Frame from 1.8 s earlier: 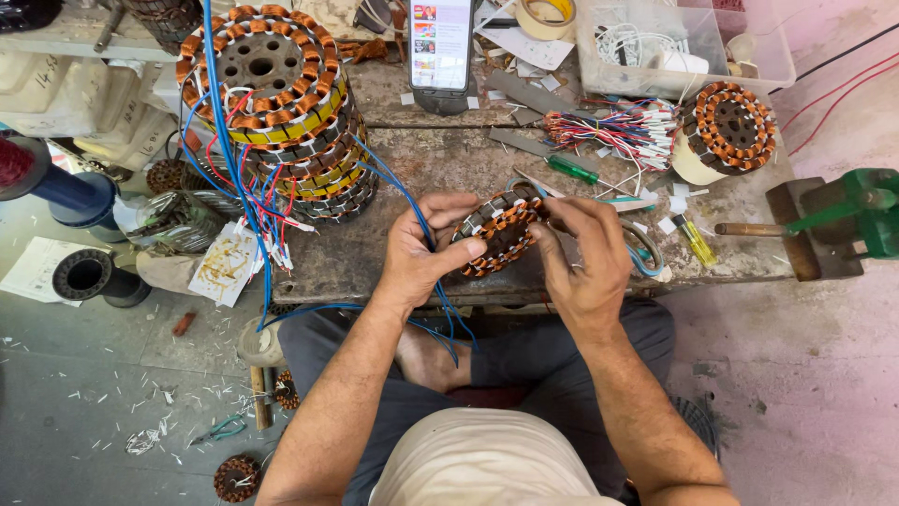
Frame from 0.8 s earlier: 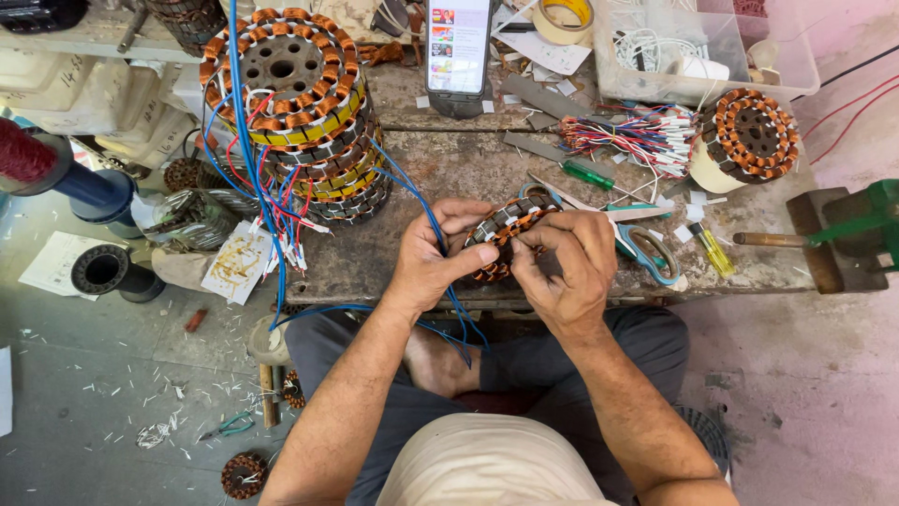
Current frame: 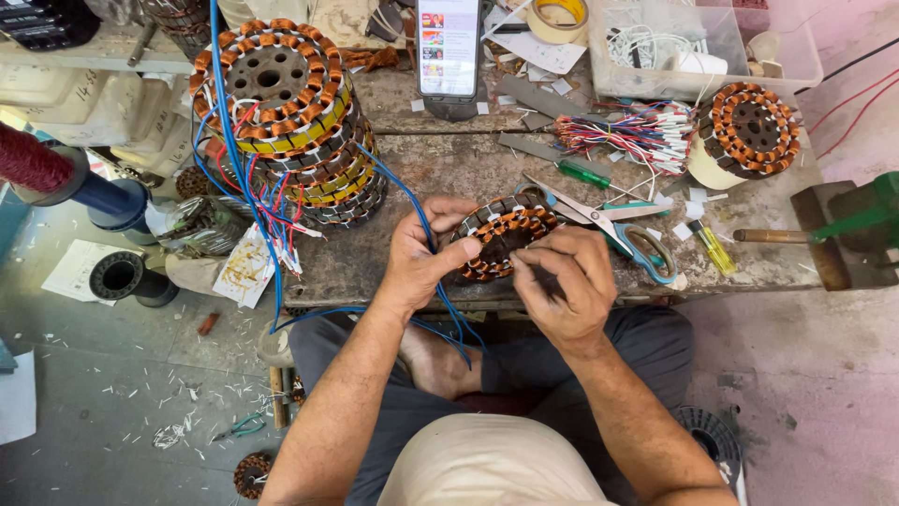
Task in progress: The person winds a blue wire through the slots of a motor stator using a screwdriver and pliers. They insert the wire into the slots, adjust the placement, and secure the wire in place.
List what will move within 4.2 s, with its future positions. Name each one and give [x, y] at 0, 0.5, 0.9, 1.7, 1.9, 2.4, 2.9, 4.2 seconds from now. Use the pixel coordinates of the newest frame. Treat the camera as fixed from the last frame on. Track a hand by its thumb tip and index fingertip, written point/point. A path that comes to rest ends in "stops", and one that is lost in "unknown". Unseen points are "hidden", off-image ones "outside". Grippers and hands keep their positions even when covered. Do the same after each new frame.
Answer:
copper-wound motor stator: [503, 236] [506, 250] [509, 255] [514, 302] [510, 303] [506, 295] [506, 289] [506, 286]
green-handled screwdriver: [589, 177] [589, 177] [587, 177] [714, 225] [653, 299] [601, 341] [604, 330] [605, 321]
left hand: [474, 249]/[470, 210] [474, 267]/[470, 227] [479, 281]/[474, 239] [475, 332]/[472, 287] [473, 341]/[466, 305] [475, 341]/[465, 307] [476, 334]/[464, 297] [474, 329]/[463, 292]
right hand: [515, 257]/[526, 252] [608, 206]/[608, 187] [602, 200]/[600, 179] [668, 236]/[687, 219] [627, 309]/[648, 287] [570, 340]/[598, 327] [569, 326]/[614, 305] [567, 319]/[607, 307]

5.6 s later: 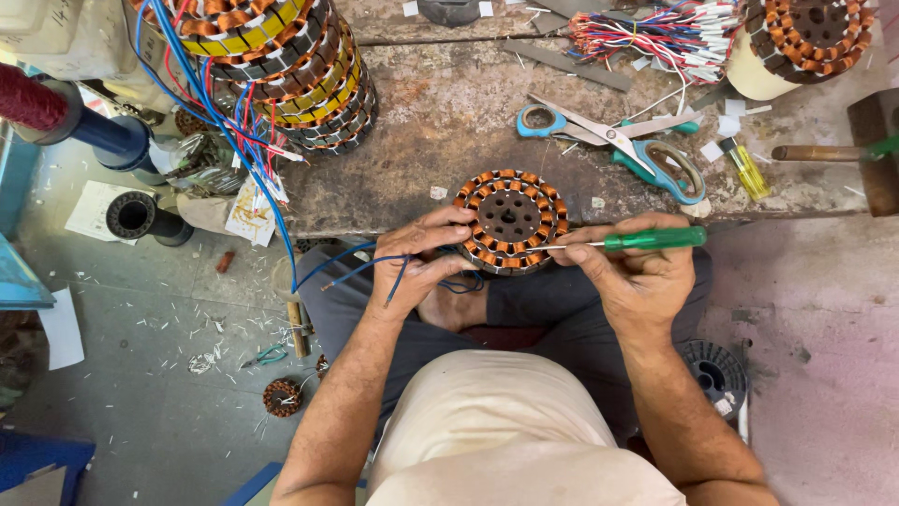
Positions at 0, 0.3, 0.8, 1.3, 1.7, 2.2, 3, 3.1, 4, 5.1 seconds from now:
copper-wound motor stator: [508, 221] [510, 223] [510, 225] [508, 224] [509, 224] [508, 225] [509, 225] [509, 225] [510, 223] [526, 213]
green-handled screwdriver: [620, 242] [611, 241] [610, 241] [604, 239] [606, 242] [602, 236] [601, 238] [601, 237] [601, 244] [635, 244]
left hand: [472, 268]/[464, 231] [471, 272]/[466, 239] [472, 275]/[467, 240] [471, 274]/[467, 239] [471, 275]/[468, 240] [471, 275]/[467, 240] [471, 274]/[467, 239] [471, 274]/[467, 239] [470, 272]/[466, 239] [495, 261]/[484, 214]
right hand: [581, 247]/[624, 225] [575, 250]/[618, 226] [574, 251]/[616, 223] [569, 250]/[605, 221] [571, 249]/[611, 222] [569, 246]/[605, 219] [571, 246]/[608, 221] [571, 246]/[608, 221] [568, 251]/[606, 230] [595, 243]/[647, 230]

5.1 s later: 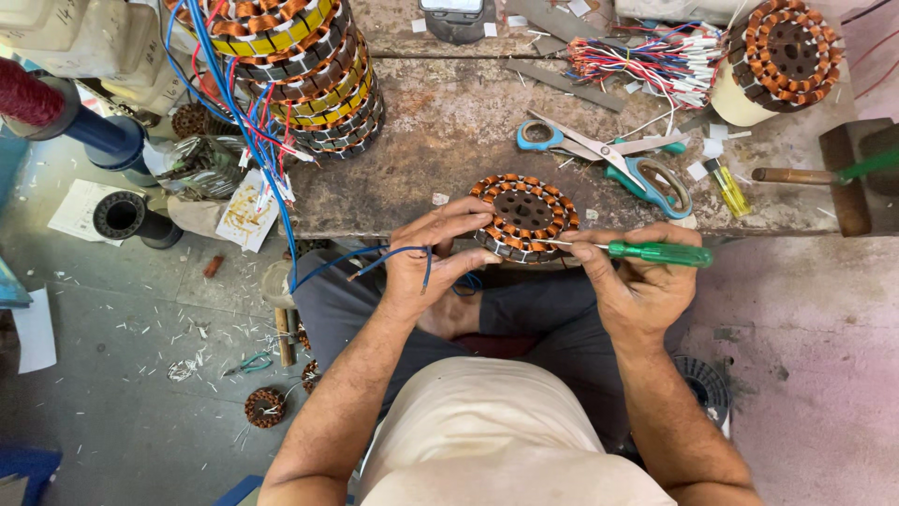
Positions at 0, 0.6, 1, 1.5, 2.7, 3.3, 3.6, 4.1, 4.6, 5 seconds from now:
green-handled screwdriver: [625, 249] [627, 271] [634, 257] [630, 259] [619, 273] [621, 271] [624, 267] [625, 265] [630, 265] [623, 272]
right hand: [587, 247]/[636, 235] [591, 256]/[642, 254] [597, 251]/[646, 244] [592, 253]/[641, 245] [574, 262]/[606, 255] [571, 258]/[609, 251] [582, 254]/[621, 244] [580, 255]/[618, 246] [590, 255]/[633, 245] [575, 257]/[615, 250]

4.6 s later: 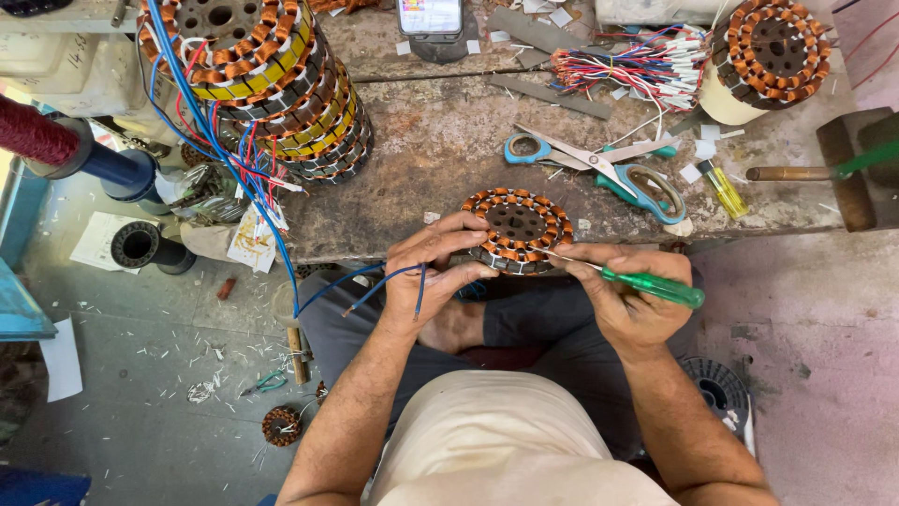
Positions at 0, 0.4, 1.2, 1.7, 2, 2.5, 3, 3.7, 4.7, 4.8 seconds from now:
green-handled screwdriver: [620, 277] [612, 286] [632, 258] [622, 307] [601, 316] [610, 270] [635, 257] [620, 296] [612, 285] [605, 276]
right hand: [580, 268]/[621, 258] [564, 271]/[601, 264] [594, 255]/[636, 242] [569, 280]/[607, 282] [554, 283]/[589, 293] [569, 262]/[594, 249] [597, 257]/[639, 244] [574, 271]/[605, 266] [560, 269]/[590, 262] [557, 267]/[585, 258]

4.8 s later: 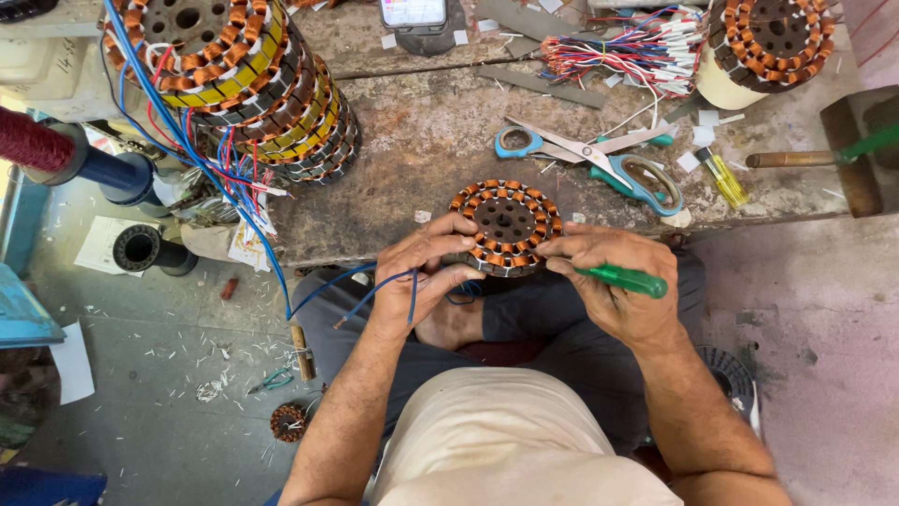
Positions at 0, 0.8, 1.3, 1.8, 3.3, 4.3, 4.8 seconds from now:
green-handled screwdriver: [604, 273] [616, 254] [614, 243] [617, 244] [607, 248] [621, 241] [610, 255]
right hand: [554, 263]/[583, 254] [571, 255]/[609, 242] [564, 250]/[589, 240] [582, 262]/[595, 261] [576, 270]/[592, 269] [574, 253]/[594, 230] [559, 260]/[583, 239]

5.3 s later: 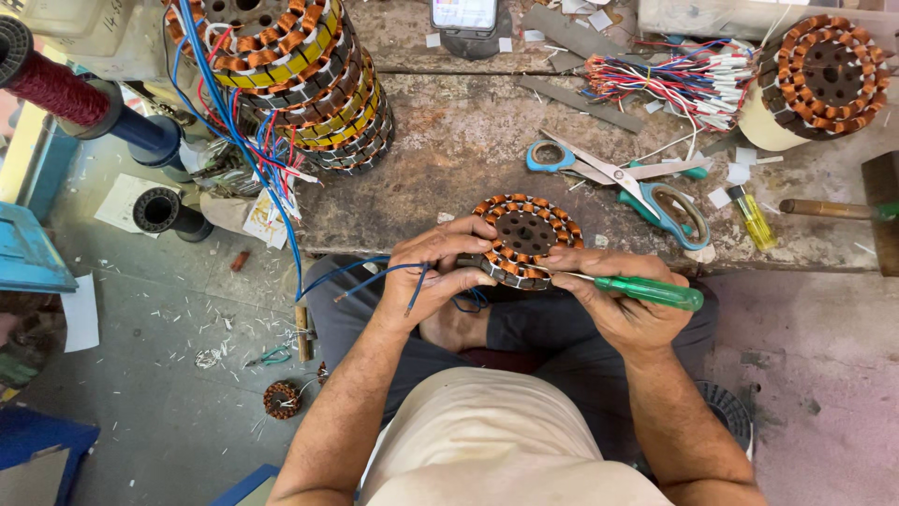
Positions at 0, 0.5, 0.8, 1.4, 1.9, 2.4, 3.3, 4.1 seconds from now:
green-handled screwdriver: [620, 285] [613, 301] [626, 296] [633, 271] [618, 302] [645, 271] [622, 273] [623, 276]
left hand: [486, 282]/[481, 247] [485, 274]/[480, 238] [488, 270]/[479, 234] [485, 266]/[477, 230] [491, 267]/[482, 230] [493, 267]/[483, 230] [499, 266]/[488, 222] [499, 265]/[486, 222]
right hand: [565, 278]/[592, 263] [553, 279]/[573, 272] [566, 274]/[580, 271] [573, 268]/[591, 255] [556, 274]/[577, 273] [591, 260]/[625, 250] [571, 261]/[603, 242] [568, 263]/[588, 253]

